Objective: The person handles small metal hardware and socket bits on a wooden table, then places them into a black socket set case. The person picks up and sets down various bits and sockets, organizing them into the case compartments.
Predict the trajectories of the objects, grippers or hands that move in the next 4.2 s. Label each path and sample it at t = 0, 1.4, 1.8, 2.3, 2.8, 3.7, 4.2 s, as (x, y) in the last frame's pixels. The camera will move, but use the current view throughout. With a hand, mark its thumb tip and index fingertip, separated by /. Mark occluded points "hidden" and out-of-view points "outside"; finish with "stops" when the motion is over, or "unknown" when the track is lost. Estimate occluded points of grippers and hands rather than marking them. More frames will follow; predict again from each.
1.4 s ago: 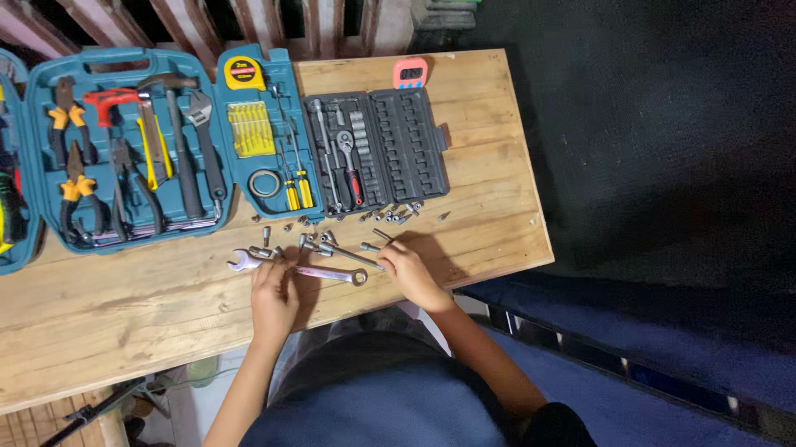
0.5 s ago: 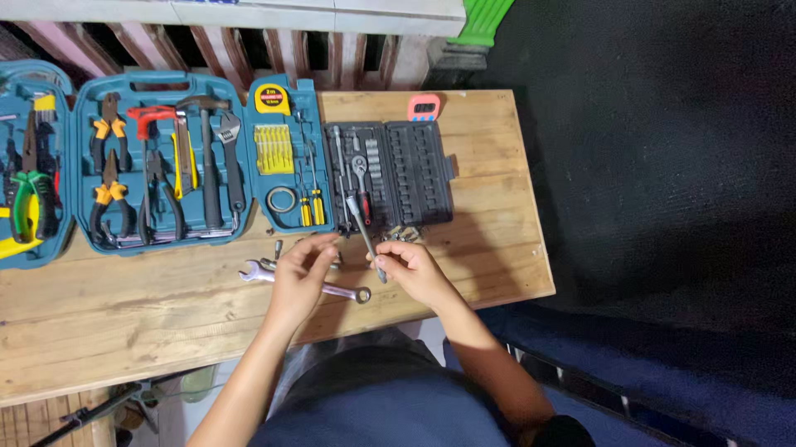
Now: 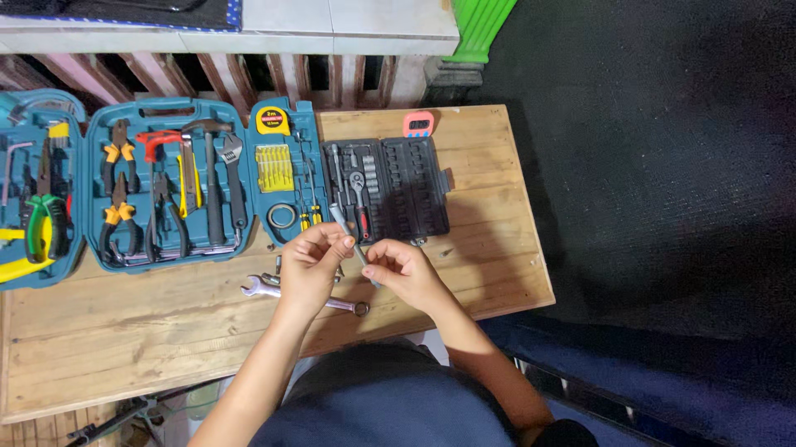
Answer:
long metal socket extension bar: (354, 246) (353, 230) (350, 239) (349, 236) (348, 236) (336, 251) (358, 203)
left hand: (350, 241)/(348, 234) (326, 216)/(331, 200) (313, 223)/(315, 206) (312, 229)/(312, 207) (308, 233)/(308, 213) (309, 233)/(308, 227) (292, 241)/(292, 232)
right hand: (365, 271)/(367, 266) (388, 255)/(387, 238) (393, 247)/(383, 244) (394, 251)/(386, 243) (391, 256)/(391, 243) (366, 277)/(363, 269) (357, 218)/(358, 218)

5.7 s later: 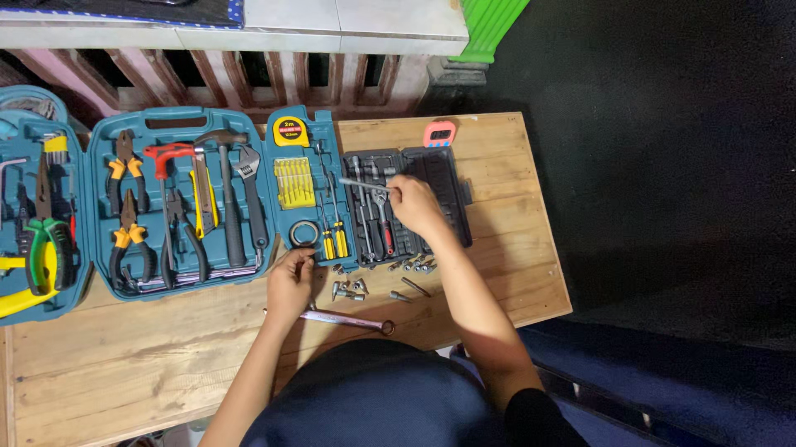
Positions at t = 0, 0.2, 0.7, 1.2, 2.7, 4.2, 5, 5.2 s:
long metal socket extension bar: (371, 186) (377, 190) (373, 202) (376, 193) (357, 192) stops
right hand: (393, 189)/(390, 184) (393, 183)/(392, 179) (379, 186)/(380, 186) (376, 179)/(381, 179) (348, 174)/(355, 161) (360, 199)/(359, 178) (377, 237)/(378, 218) (397, 260)/(398, 246)

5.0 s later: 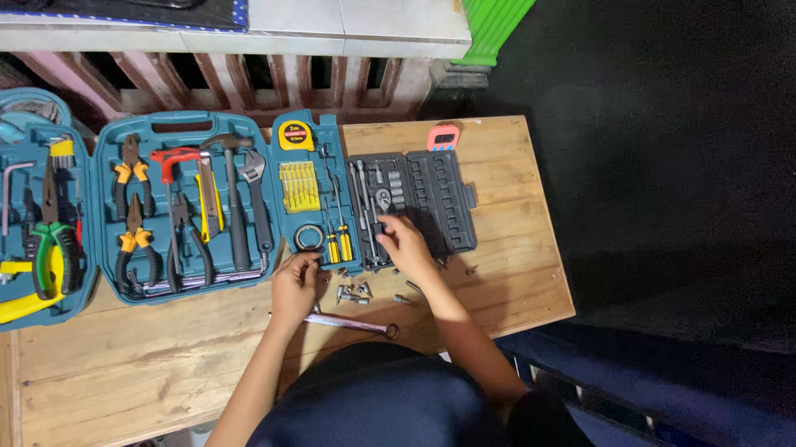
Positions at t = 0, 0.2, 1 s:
left hand: (314, 264)/(316, 256) (310, 265)/(313, 258) (302, 314)/(307, 304)
right hand: (379, 237)/(381, 218) (400, 259)/(400, 245) (420, 306)/(416, 296)

